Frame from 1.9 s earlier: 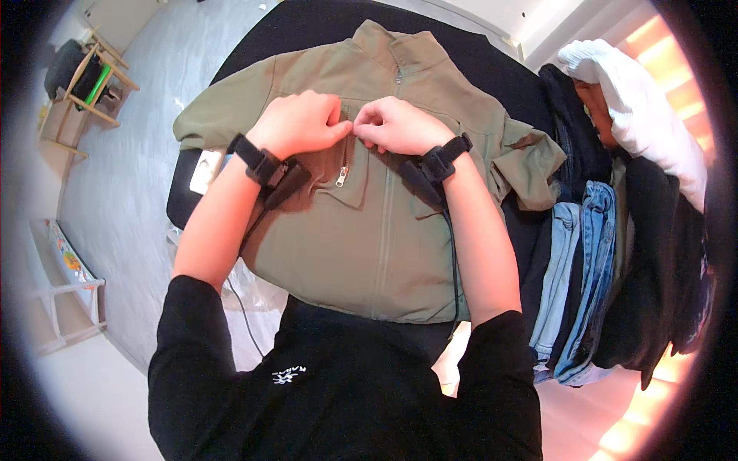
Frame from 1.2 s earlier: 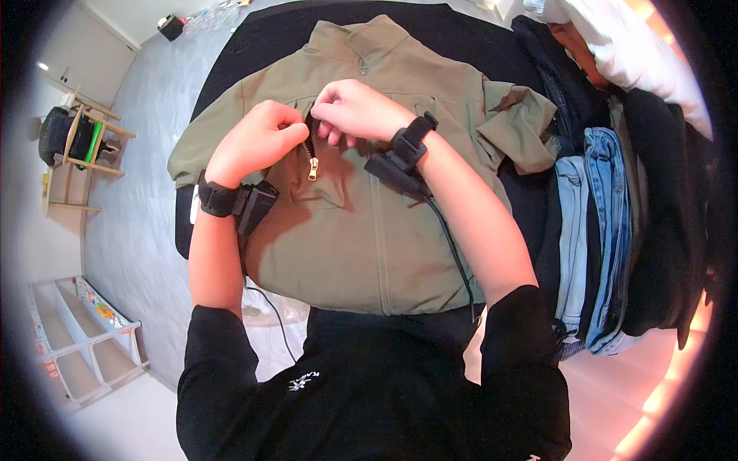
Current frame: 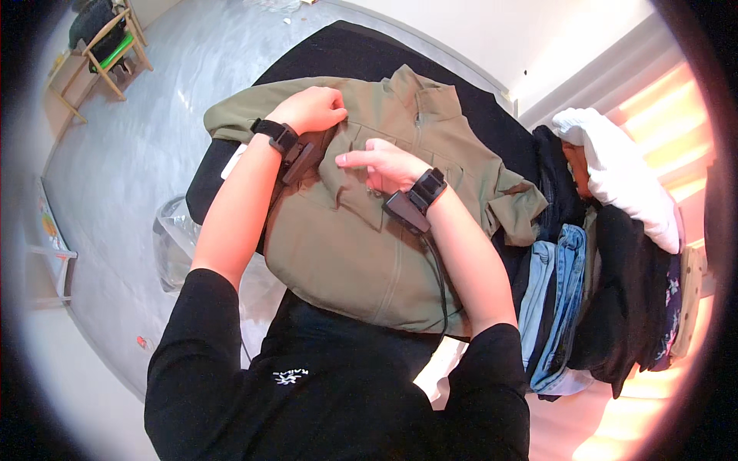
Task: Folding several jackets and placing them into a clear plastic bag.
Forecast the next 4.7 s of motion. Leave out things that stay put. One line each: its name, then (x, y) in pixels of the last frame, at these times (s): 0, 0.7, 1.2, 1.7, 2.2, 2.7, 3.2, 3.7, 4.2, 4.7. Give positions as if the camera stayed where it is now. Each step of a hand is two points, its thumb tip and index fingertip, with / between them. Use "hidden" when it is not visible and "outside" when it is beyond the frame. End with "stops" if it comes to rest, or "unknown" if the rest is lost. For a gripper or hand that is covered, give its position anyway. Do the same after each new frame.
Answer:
olive green jacket: (375, 219) (373, 214) (375, 212) (390, 197) (414, 213) (416, 218) (413, 228) (397, 205) (400, 205) (402, 210)
left hand: (345, 111)/(337, 111) (346, 116)/(336, 116) (352, 112)/(336, 112) (347, 116)/(330, 113) (408, 145)/(407, 126) (432, 253)/(466, 206) (434, 210)/(443, 203) (377, 124)/(359, 106) (363, 137)/(376, 124) (373, 194)/(389, 195)
right hand: (338, 154)/(361, 153) (338, 173)/(351, 166) (345, 148)/(353, 152) (491, 205)/(507, 181) (555, 202)/(547, 199) (470, 255)/(472, 238) (481, 246)/(493, 212) (494, 237)/(489, 216) (473, 221)/(490, 200) (494, 186)/(503, 163)

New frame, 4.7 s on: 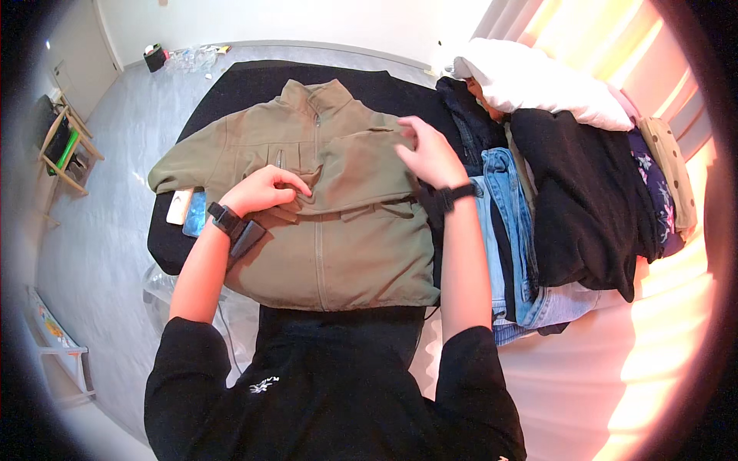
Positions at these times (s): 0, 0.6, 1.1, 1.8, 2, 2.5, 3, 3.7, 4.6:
olive green jacket: (323, 202) (327, 196) (323, 201) (338, 187) (337, 219) (332, 220) stops
left hand: (292, 197)/(308, 193) (305, 213)/(312, 208) (303, 212)/(311, 205) (393, 253)/(408, 255) (409, 164)/(394, 156) (399, 129)/(391, 136) (405, 131)/(398, 133) (411, 149)/(393, 161) (402, 130)/(394, 144)
right hand: (401, 148)/(404, 125) (410, 132)/(413, 130) (397, 136)/(397, 138) (415, 129)/(406, 140) (416, 137)/(409, 145) (412, 143)/(416, 149) (409, 153)/(413, 161) (411, 154)/(420, 154) (406, 162)/(412, 165)

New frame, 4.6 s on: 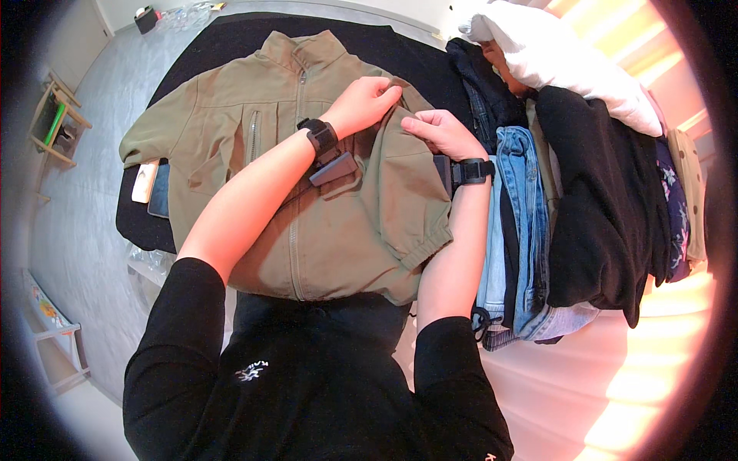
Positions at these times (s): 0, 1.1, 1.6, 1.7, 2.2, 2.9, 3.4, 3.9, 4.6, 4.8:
olive green jacket: (306, 194) (302, 187) (306, 187) (306, 185) (305, 135) (306, 178) (312, 171) (306, 168) (290, 174) (292, 178)
left hand: (400, 91)/(389, 105) (390, 93)/(398, 84) (390, 98)/(398, 95) (383, 98)/(394, 98) (399, 185)/(406, 155) (345, 151)/(356, 148) (266, 52)/(298, 63) (269, 98)/(268, 76) (120, 149)/(123, 155) (129, 159)/(148, 170)
right hand: (401, 128)/(409, 132) (419, 101)/(417, 88) (422, 105)/(425, 99) (425, 106)/(427, 102) (408, 108)/(414, 119) (501, 170)/(524, 147) (406, 90)/(414, 61) (403, 134)/(395, 123) (407, 135)/(401, 131) (412, 135)/(406, 131)

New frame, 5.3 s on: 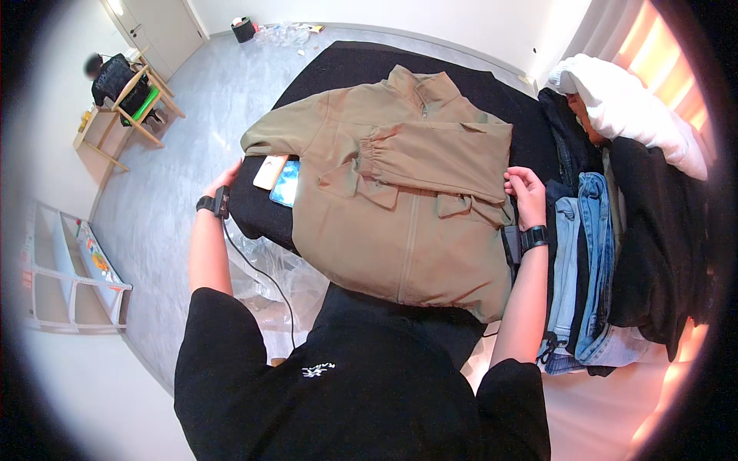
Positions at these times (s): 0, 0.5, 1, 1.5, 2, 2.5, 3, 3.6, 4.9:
olive green jacket: (404, 196) (403, 192) (402, 196) (413, 194) (412, 190) (418, 190) (419, 191) (418, 199) (426, 234)
left hand: (241, 158)/(256, 163) (240, 172)/(254, 172) (219, 161)/(231, 154) (246, 33)/(245, 24) (404, 108)/(404, 95) (375, 119)/(368, 102) (351, 131)/(356, 127) (300, 210)/(317, 184) (291, 248)/(287, 239)

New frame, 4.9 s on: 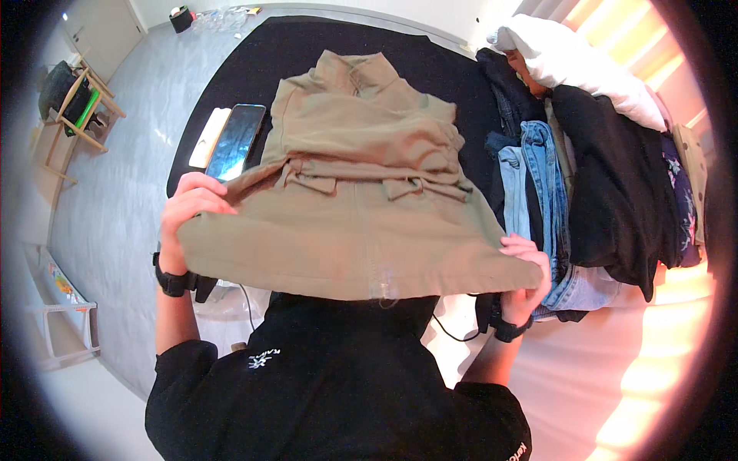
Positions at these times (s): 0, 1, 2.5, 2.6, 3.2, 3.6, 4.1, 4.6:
olive green jacket: (363, 190) (365, 150) (361, 141) (371, 138) (362, 142) (339, 115) (326, 113) (362, 143)
left hand: (228, 222)/(224, 213) (307, 158)/(309, 136) (292, 88)/(294, 80) (315, 129)/(322, 112) (327, 203)/(353, 155) (324, 172)/(326, 121) (334, 208)/(321, 143) (392, 229)/(411, 188)
right hand: (515, 264)/(515, 258) (439, 164)/(466, 145) (460, 142)/(477, 126) (462, 163)/(483, 149) (445, 180)/(460, 169) (360, 102)/(400, 55) (309, 174)/(323, 118) (442, 193)/(440, 176)

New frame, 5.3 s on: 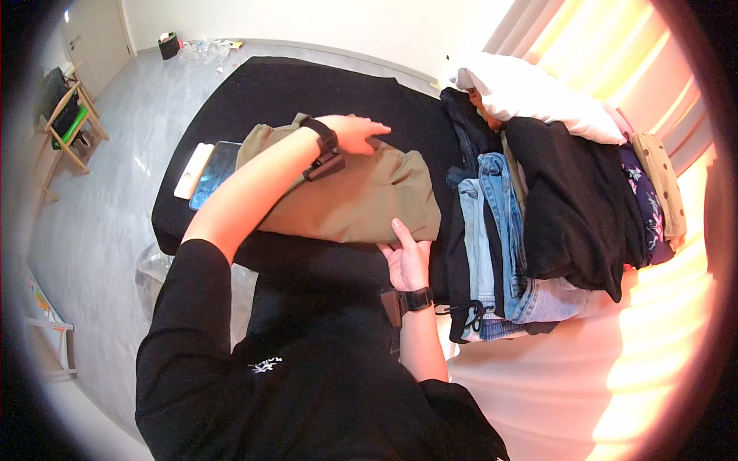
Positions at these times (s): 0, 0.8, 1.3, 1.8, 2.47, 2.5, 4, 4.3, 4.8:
olive green jacket: (346, 190) (287, 164) (291, 172) (289, 174) (289, 174) (289, 174) (308, 152) (486, 86) (312, 198)
left hand: (371, 151)/(387, 132) (324, 266)/(332, 237) (283, 226)/(286, 217) (371, 263)/(363, 242) (361, 265)/(351, 241) (361, 266)/(352, 242) (269, 212)/(278, 187) (291, 197)/(305, 155) (243, 196)/(281, 189)
right hand: (397, 224)/(411, 209) (275, 229)/(257, 196) (330, 187)/(323, 175) (335, 188)/(324, 174) (334, 189)/(324, 177) (335, 189)/(324, 177) (309, 155)/(322, 115) (519, 81)/(539, 53) (366, 194)/(370, 158)

